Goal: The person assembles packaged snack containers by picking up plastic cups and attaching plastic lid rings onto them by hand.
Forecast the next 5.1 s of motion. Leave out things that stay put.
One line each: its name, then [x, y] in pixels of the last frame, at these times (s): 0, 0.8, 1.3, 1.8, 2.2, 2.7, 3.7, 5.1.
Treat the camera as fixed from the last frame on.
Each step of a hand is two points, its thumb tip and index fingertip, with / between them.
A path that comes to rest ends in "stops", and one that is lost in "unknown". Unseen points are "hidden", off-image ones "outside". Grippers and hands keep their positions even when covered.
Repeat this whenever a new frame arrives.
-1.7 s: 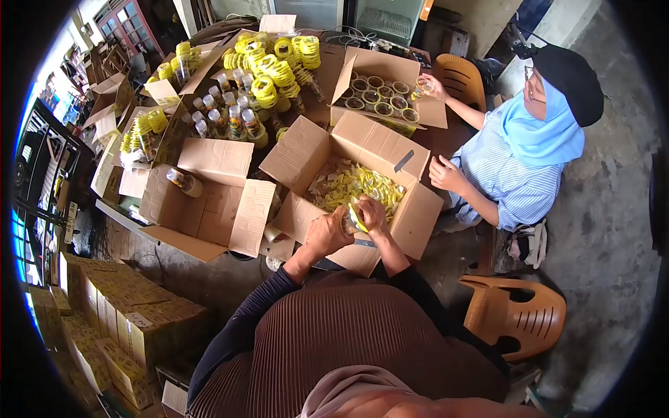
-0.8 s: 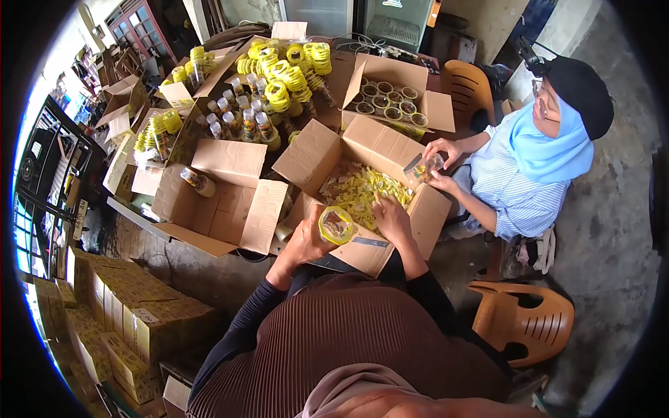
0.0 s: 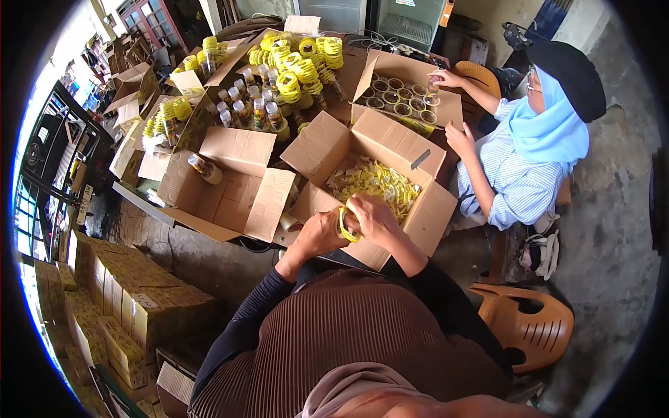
clear plastic cup with yellow rim: [345, 224] [356, 211] [348, 197] [358, 202] [361, 222] [365, 227] [354, 235] [326, 195]
left hand: [349, 234]/[343, 216] [358, 214]/[348, 203] [357, 210]/[341, 181] [361, 210]/[351, 183] [362, 230]/[360, 210] [364, 235]/[363, 216] [349, 243]/[345, 229] [320, 200]/[314, 182]
right hand: [343, 212]/[353, 204] [361, 186]/[365, 192] [393, 187]/[398, 192] [369, 190]/[380, 187] [366, 210]/[372, 206] [371, 212]/[371, 214] [356, 214]/[362, 219] [338, 170]/[339, 183]

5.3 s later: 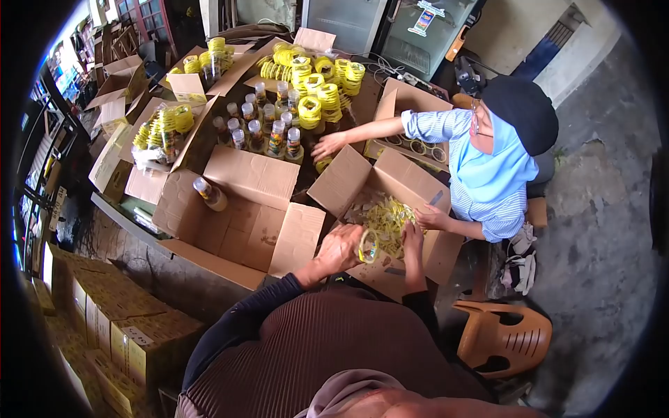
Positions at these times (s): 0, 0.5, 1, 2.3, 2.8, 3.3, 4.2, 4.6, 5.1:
clear plastic cup with yellow rim: [366, 247] [351, 228] [359, 241] [371, 250] [365, 254] [363, 258] [382, 236] [362, 228] [367, 237]
left hand: [369, 250]/[361, 231] [354, 243]/[350, 209] [360, 256]/[358, 220] [367, 258]/[364, 241] [362, 261]/[361, 243] [356, 270]/[366, 241] [384, 242]/[381, 222] [364, 242]/[356, 208] [367, 248]/[367, 220]
right hand: [406, 217]/[401, 226] [384, 241]/[396, 227] [364, 234]/[373, 231] [376, 225]/[382, 233] [372, 228]/[374, 239] [366, 244]/[374, 240] [419, 197]/[417, 199] [395, 218]/[411, 224] [379, 230]/[386, 227]

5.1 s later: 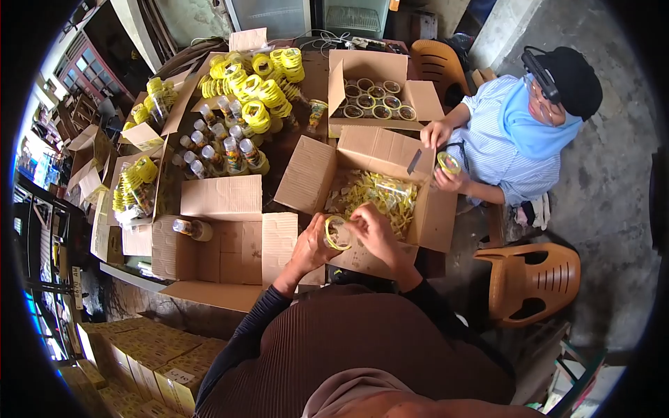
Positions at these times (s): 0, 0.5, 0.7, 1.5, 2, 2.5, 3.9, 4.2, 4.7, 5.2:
clear plastic cup with yellow rim: [337, 233] [345, 247] [347, 249] [335, 232] [347, 238] [358, 236] [342, 221] [339, 226] [341, 233] [336, 224]
left hand: [342, 243]/[332, 214] [341, 260]/[341, 229] [343, 262]/[342, 236] [341, 247]/[326, 218] [350, 246]/[340, 220] [355, 245]/[351, 219] [348, 235]/[341, 206] [342, 233]/[338, 207] [349, 236]/[335, 198] [343, 234]/[335, 205]
right hand: [347, 222]/[355, 216] [352, 239]/[357, 234] [355, 241]/[360, 237] [387, 215]/[386, 210] [354, 226]/[355, 218] [365, 219]/[369, 215] [362, 226]/[360, 218] [358, 225]/[357, 221] [359, 230]/[357, 225] [357, 230]/[355, 227]

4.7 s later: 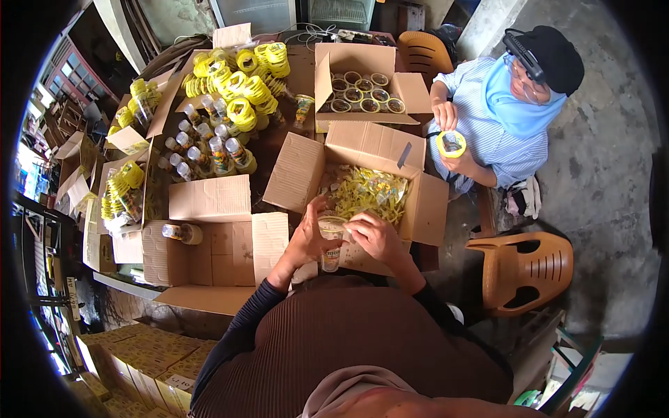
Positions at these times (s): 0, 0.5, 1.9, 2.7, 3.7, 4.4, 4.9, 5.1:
clear plastic cup with yellow rim: [332, 232] [327, 223] [339, 236] [346, 245] [353, 241] [382, 243] stops
left hand: [340, 235]/[325, 197] [335, 233]/[325, 203] [335, 234]/[333, 222] [344, 236]/[341, 228] [349, 233]/[346, 229] [382, 233]/[377, 228] stops
right hand: [351, 228]/[348, 223] [348, 229]/[347, 226] [355, 227]/[353, 226] [358, 232]/[359, 229] [366, 238]/[372, 226] [390, 232]/[391, 227] [412, 220]/[412, 209] [426, 222]/[431, 207]

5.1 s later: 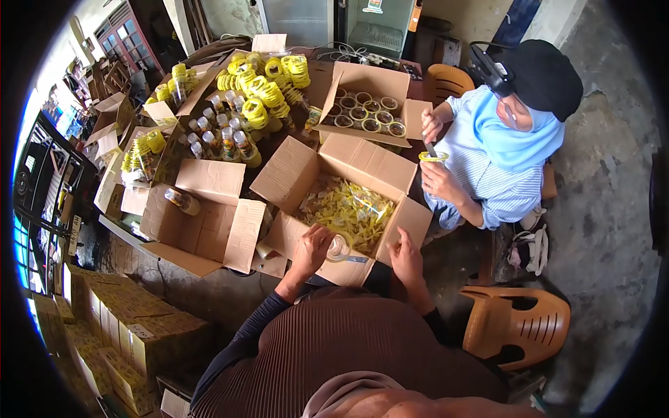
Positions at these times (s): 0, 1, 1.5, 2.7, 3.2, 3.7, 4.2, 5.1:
clear plastic cup with yellow rim: [336, 247] [350, 251] [329, 245] [322, 238] [324, 238] [325, 229] [332, 233] [326, 229]
small metal knife: [353, 259] [353, 259] [353, 259] [353, 259] [348, 252] [357, 228] [353, 239] [346, 253]
left hand: [332, 233]/[330, 233] [349, 240]/[346, 234] [341, 255]/[323, 224] [334, 244]/[317, 224] [328, 238]/[315, 218] [340, 234]/[317, 212] [346, 235]/[324, 220] [339, 237]/[318, 207]
right hand: [390, 241]/[398, 227] [359, 248]/[363, 238] [348, 243]/[370, 213] [351, 249]/[354, 234] [355, 254]/[357, 246] [363, 235]/[366, 228] [355, 243]/[357, 237] [349, 242]/[351, 234]

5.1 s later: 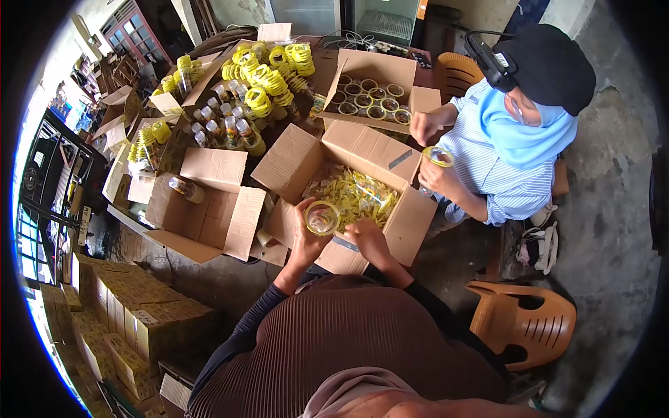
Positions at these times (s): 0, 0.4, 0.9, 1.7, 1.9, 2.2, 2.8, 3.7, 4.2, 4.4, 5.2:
clear plastic cup with yellow rim: [321, 218] [338, 222] [342, 234] [336, 235] [337, 244] [338, 249] [312, 230] [299, 220] [293, 221] [296, 220] [290, 190]
left hand: [335, 226]/[314, 196] [344, 228]/[330, 201] [341, 226]/[337, 212] [329, 230]/[326, 216] [333, 234]/[336, 226] [339, 240]/[339, 234] [309, 216]/[305, 214] [297, 206]/[296, 200] [292, 209]/[291, 204] [294, 208]/[292, 205] [287, 181]/[292, 179]
right hand: [347, 232]/[350, 224] [351, 214]/[354, 213] [357, 218]/[356, 219] [352, 231]/[354, 229] [347, 238]/[348, 231] [349, 241]/[351, 238] [347, 229]/[351, 227] [311, 211]/[317, 211] [305, 212]/[311, 212] [311, 215]/[314, 213] [299, 227]/[301, 225]

